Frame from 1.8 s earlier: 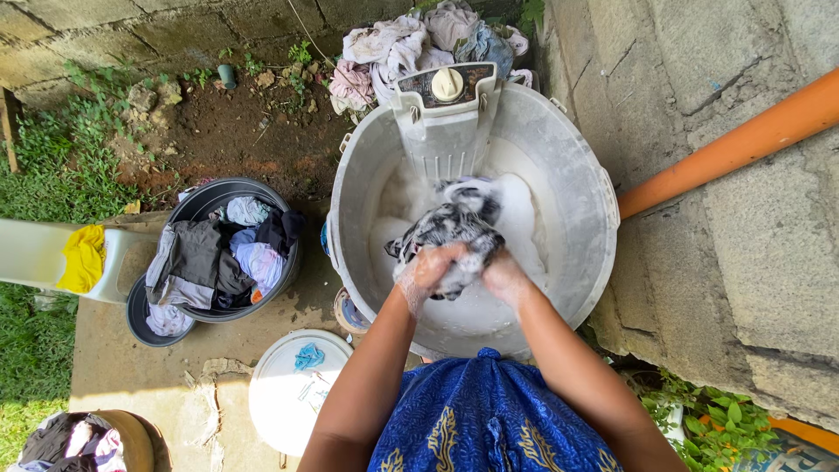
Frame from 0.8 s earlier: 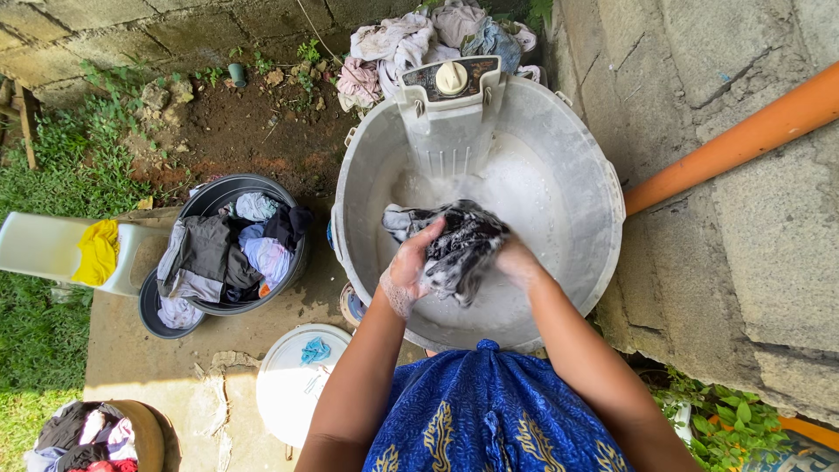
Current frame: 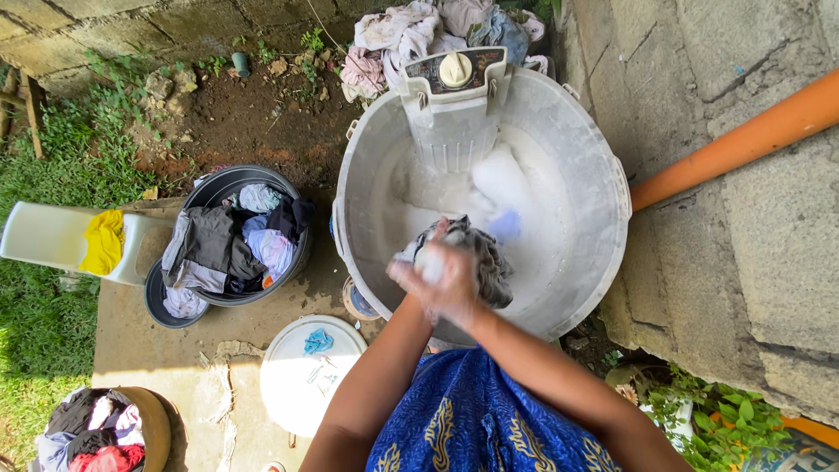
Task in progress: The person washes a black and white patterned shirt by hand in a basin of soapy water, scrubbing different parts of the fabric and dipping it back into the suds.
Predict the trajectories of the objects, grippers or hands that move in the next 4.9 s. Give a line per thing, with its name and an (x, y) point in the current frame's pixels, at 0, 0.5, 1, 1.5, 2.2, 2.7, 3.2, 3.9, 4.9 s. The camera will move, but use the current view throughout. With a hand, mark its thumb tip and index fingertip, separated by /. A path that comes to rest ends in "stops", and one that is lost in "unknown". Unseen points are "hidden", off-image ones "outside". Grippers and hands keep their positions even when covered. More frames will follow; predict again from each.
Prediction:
black and white patterned shirt: (469, 260) (456, 239) (458, 246) (444, 247) (415, 240) (465, 256) (429, 235) (440, 258) (450, 251)
left hand: (398, 251)/(428, 253) (450, 208)/(470, 212) (418, 219)/(422, 219) (451, 210)/(466, 210) (319, 211)/(397, 188) (459, 214)/(459, 208) (460, 238)/(461, 234) (426, 227)/(451, 221) (417, 227)/(433, 224)
right hand: (446, 223)/(449, 228) (449, 213)/(453, 220) (420, 231)/(418, 225) (433, 224)/(442, 241) (462, 249)/(464, 236) (464, 205)/(468, 215) (417, 202)/(427, 197) (426, 228)/(430, 217) (434, 235)/(438, 219)

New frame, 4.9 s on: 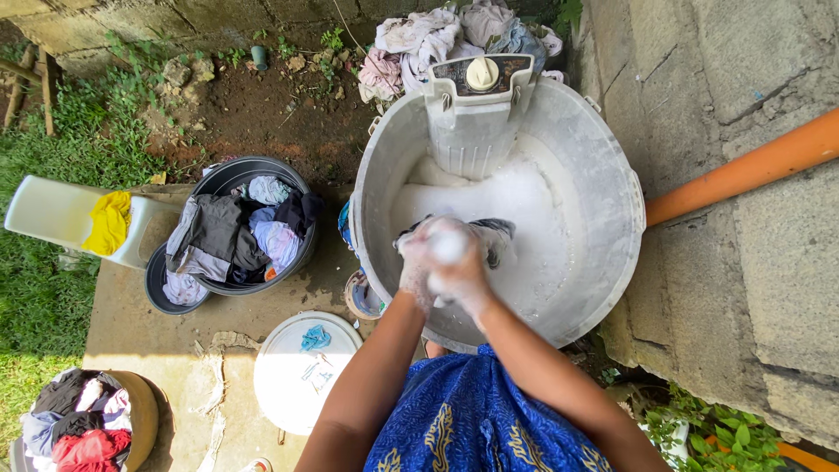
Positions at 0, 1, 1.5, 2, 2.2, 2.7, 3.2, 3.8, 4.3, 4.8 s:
black and white patterned shirt: (459, 246) (459, 230) (461, 254) (429, 239) (454, 255) (427, 239) (456, 245) (443, 213) (397, 234) (500, 240)
left hand: (428, 221)/(443, 219) (435, 214)/(462, 217) (427, 225)/(437, 225) (464, 265)/(463, 256) (464, 259)/(457, 253) (350, 196)/(400, 195) (455, 225)/(470, 229) (375, 191)/(416, 191) (292, 218)/(365, 187) (465, 268)/(460, 251)
right hand: (445, 229)/(450, 214) (470, 275)/(472, 252) (422, 227)/(427, 219) (457, 181)/(462, 202) (427, 164)/(442, 181) (479, 243)/(490, 228) (458, 194)/(468, 199) (507, 171)/(516, 167) (469, 252)/(475, 239) (445, 204)/(448, 204)

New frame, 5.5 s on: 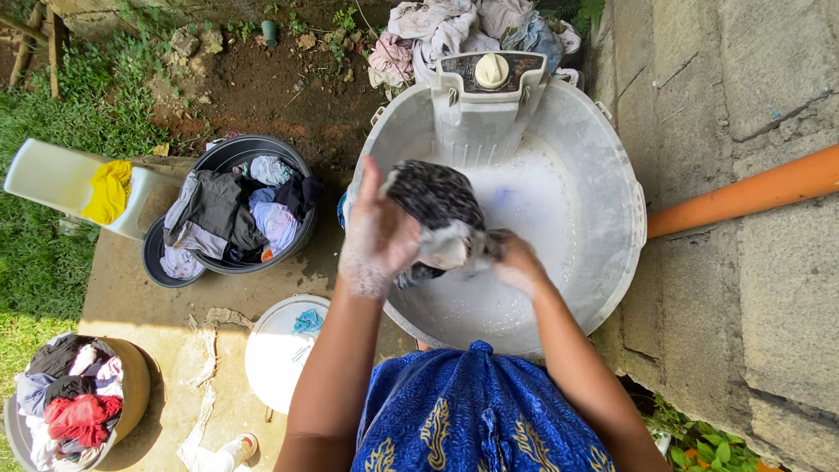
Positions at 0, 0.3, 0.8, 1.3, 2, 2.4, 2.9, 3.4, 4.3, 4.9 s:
black and white patterned shirt: (435, 216) (475, 253) (460, 226) (492, 244) (468, 238) (455, 226) (483, 233) (483, 237) (461, 221) (480, 276)
left hand: (367, 161)/(427, 164) (449, 212)/(460, 214) (456, 204)/(468, 208) (464, 226)/(483, 219) (407, 217)/(440, 217) (430, 211)/(413, 187) (445, 220)/(448, 210) (477, 222)/(487, 207) (442, 164)/(469, 167) (500, 252)/(477, 233)
right hand: (479, 257)/(484, 234) (455, 217)/(465, 201) (458, 236)/(470, 236) (473, 225)/(464, 206) (441, 251)/(438, 227) (487, 260)/(498, 229) (522, 216)/(523, 191) (534, 212)/(491, 189) (456, 259)/(453, 231) (468, 310)/(451, 295)

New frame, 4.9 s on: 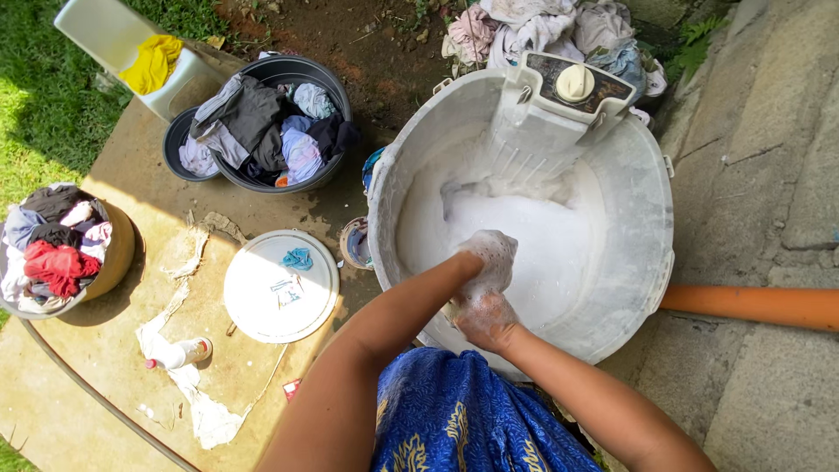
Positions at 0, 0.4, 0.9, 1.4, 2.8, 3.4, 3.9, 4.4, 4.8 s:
black and white patterned shirt: (480, 282) (490, 238) (445, 133) (342, 148) (326, 105) stops
black and gray garment: hidden hidden hidden hidden hidden (501, 226) (513, 237) (528, 252) (520, 235)
left hand: (513, 272)/(499, 243) (498, 202)/(465, 199) (434, 146)/(396, 142) (326, 128)/(304, 142) (512, 208)/(501, 201) (442, 256)/(434, 248) (438, 280)/(433, 276) (531, 283)/(531, 279) (547, 247)/(576, 201)
right hand: (462, 315)/(451, 294) (504, 259)/(500, 245) (457, 144)/(444, 126) (397, 166)/(397, 160) (517, 213)/(516, 207) (541, 288)/(554, 284) (496, 295)/(505, 291) (519, 271)/(525, 256) (550, 264)/(551, 240)

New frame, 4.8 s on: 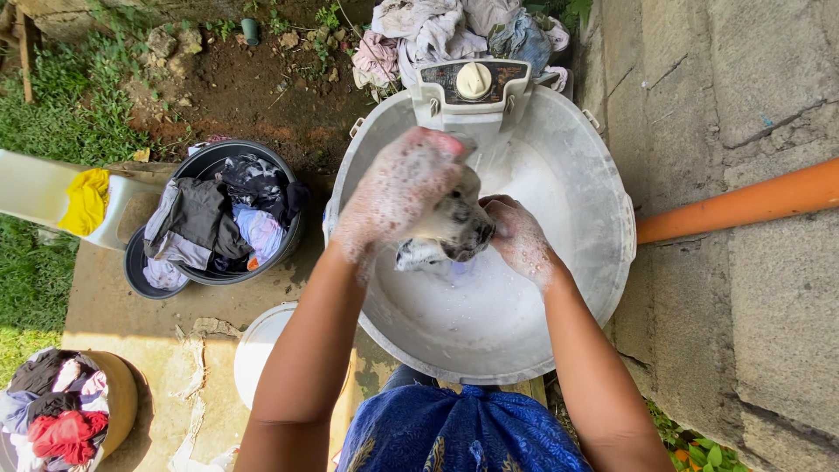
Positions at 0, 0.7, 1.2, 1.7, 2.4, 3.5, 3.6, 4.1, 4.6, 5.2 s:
black and gray garment: (448, 223) (474, 286) (466, 251) (448, 249) (468, 241) (461, 241) (458, 229) (469, 204) (440, 235) (468, 256)
left hand: (454, 226)/(459, 178) (467, 290)/(468, 241) (477, 234)/(483, 247) (441, 225)/(471, 226) (437, 217)/(464, 224) (442, 213)/(470, 219) (443, 207)/(469, 211) (480, 288)/(450, 240) (414, 206)/(416, 218) (457, 234)/(467, 240)
right hand: (484, 236)/(476, 215) (449, 253)/(467, 248) (494, 243)/(491, 237) (407, 267)/(421, 239) (512, 243)/(527, 233) (478, 225)/(485, 228) (492, 243)/(494, 219) (502, 198)/(492, 164) (457, 259)/(475, 244) (466, 209)/(470, 216)

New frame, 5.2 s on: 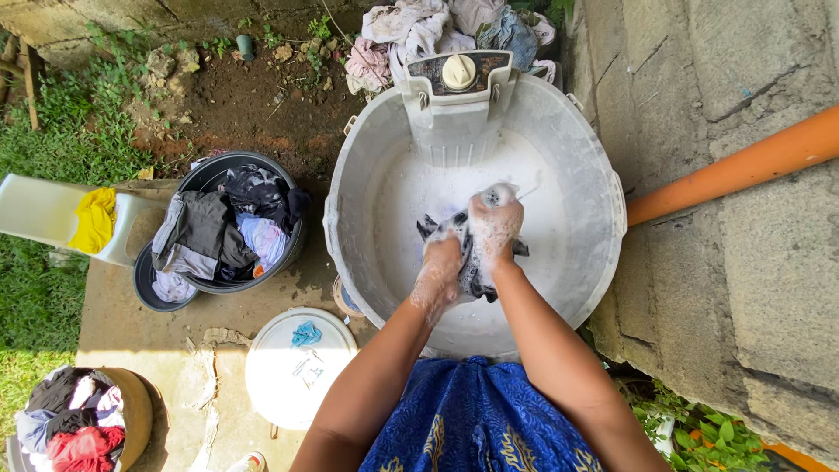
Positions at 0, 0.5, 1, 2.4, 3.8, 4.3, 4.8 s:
black and gray garment: (469, 246) (449, 225) (416, 239) (421, 237) (450, 240) (442, 247) (454, 237)
left hand: (457, 225)/(467, 231) (340, 195)/(403, 199) (308, 224)/(393, 203) (316, 197)/(409, 184) (409, 228)/(419, 229) (440, 220)/(470, 226) (393, 201)/(446, 212)
right hand: (462, 197)/(467, 203) (526, 184)/(524, 192) (467, 257)/(475, 238) (475, 252)/(483, 229) (482, 219)/(474, 212) (436, 238)/(439, 247) (470, 219)/(475, 192)

